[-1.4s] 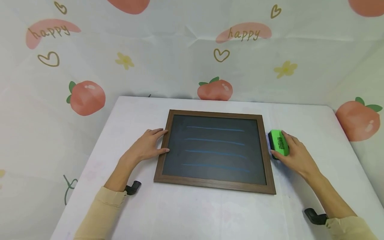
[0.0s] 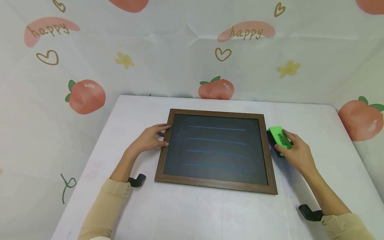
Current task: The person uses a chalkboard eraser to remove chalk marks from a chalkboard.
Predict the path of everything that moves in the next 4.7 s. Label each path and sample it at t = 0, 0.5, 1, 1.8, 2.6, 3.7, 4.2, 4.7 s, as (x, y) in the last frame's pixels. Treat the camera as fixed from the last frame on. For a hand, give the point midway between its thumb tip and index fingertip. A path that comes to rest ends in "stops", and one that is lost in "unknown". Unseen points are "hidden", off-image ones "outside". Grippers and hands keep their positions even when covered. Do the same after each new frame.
green chalkboard eraser: (280, 141) (281, 137) (274, 132) (259, 130) (250, 128) (245, 124) (240, 124) (235, 123)
right hand: (281, 138) (283, 135) (275, 132) (260, 129) (252, 128) (247, 125) (241, 123) (236, 123)

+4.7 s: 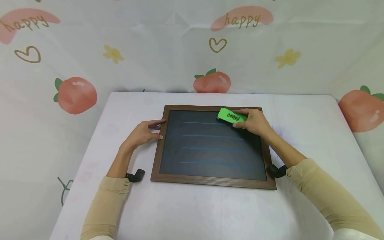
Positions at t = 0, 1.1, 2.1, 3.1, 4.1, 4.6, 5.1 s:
green chalkboard eraser: (232, 118) (213, 117) (194, 117) (189, 119) (208, 118) (222, 119) (229, 119)
right hand: (233, 118) (214, 118) (194, 119) (189, 121) (207, 119) (222, 120) (228, 119)

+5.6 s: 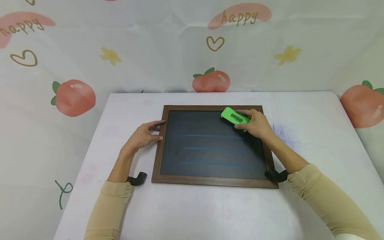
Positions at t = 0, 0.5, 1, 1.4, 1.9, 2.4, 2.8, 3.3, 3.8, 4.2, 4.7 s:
green chalkboard eraser: (235, 119) (241, 119) (251, 121) (251, 123) (250, 125) (247, 126) (245, 127) (240, 128) (236, 128) (230, 129) (223, 130)
right hand: (236, 119) (243, 119) (252, 122) (253, 125) (253, 127) (248, 127) (245, 129) (240, 130) (237, 129) (230, 131) (223, 131)

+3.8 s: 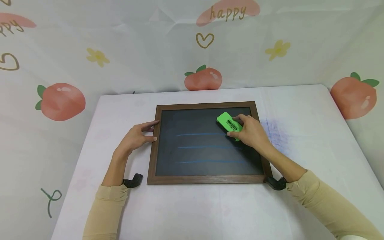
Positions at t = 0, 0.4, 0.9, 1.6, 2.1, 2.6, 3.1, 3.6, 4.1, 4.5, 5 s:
green chalkboard eraser: (230, 125) (224, 127) (217, 128) (208, 129) (200, 129) (195, 129) (186, 129) (181, 130) (178, 133) (182, 131) (192, 128)
right hand: (231, 127) (224, 128) (217, 129) (207, 130) (200, 130) (194, 130) (185, 131) (180, 132) (177, 136) (182, 132) (192, 129)

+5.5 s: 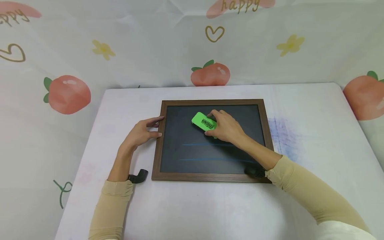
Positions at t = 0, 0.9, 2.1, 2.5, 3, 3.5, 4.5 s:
green chalkboard eraser: (205, 124) (221, 125) (247, 121) (251, 123) (252, 128) (251, 132) (244, 136)
right hand: (205, 125) (222, 127) (248, 124) (254, 125) (254, 130) (253, 135) (245, 139)

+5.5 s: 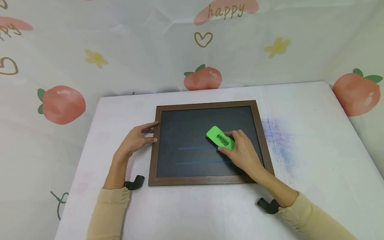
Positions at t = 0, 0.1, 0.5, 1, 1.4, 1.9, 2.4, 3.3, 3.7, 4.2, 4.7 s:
green chalkboard eraser: (220, 139) (218, 139) (209, 140) (201, 141) (193, 142) (188, 143) (184, 146) (195, 141) (202, 139) (214, 137) (225, 135)
right hand: (221, 143) (218, 143) (209, 144) (201, 144) (194, 145) (188, 147) (184, 149) (196, 145) (203, 144) (214, 141) (224, 137)

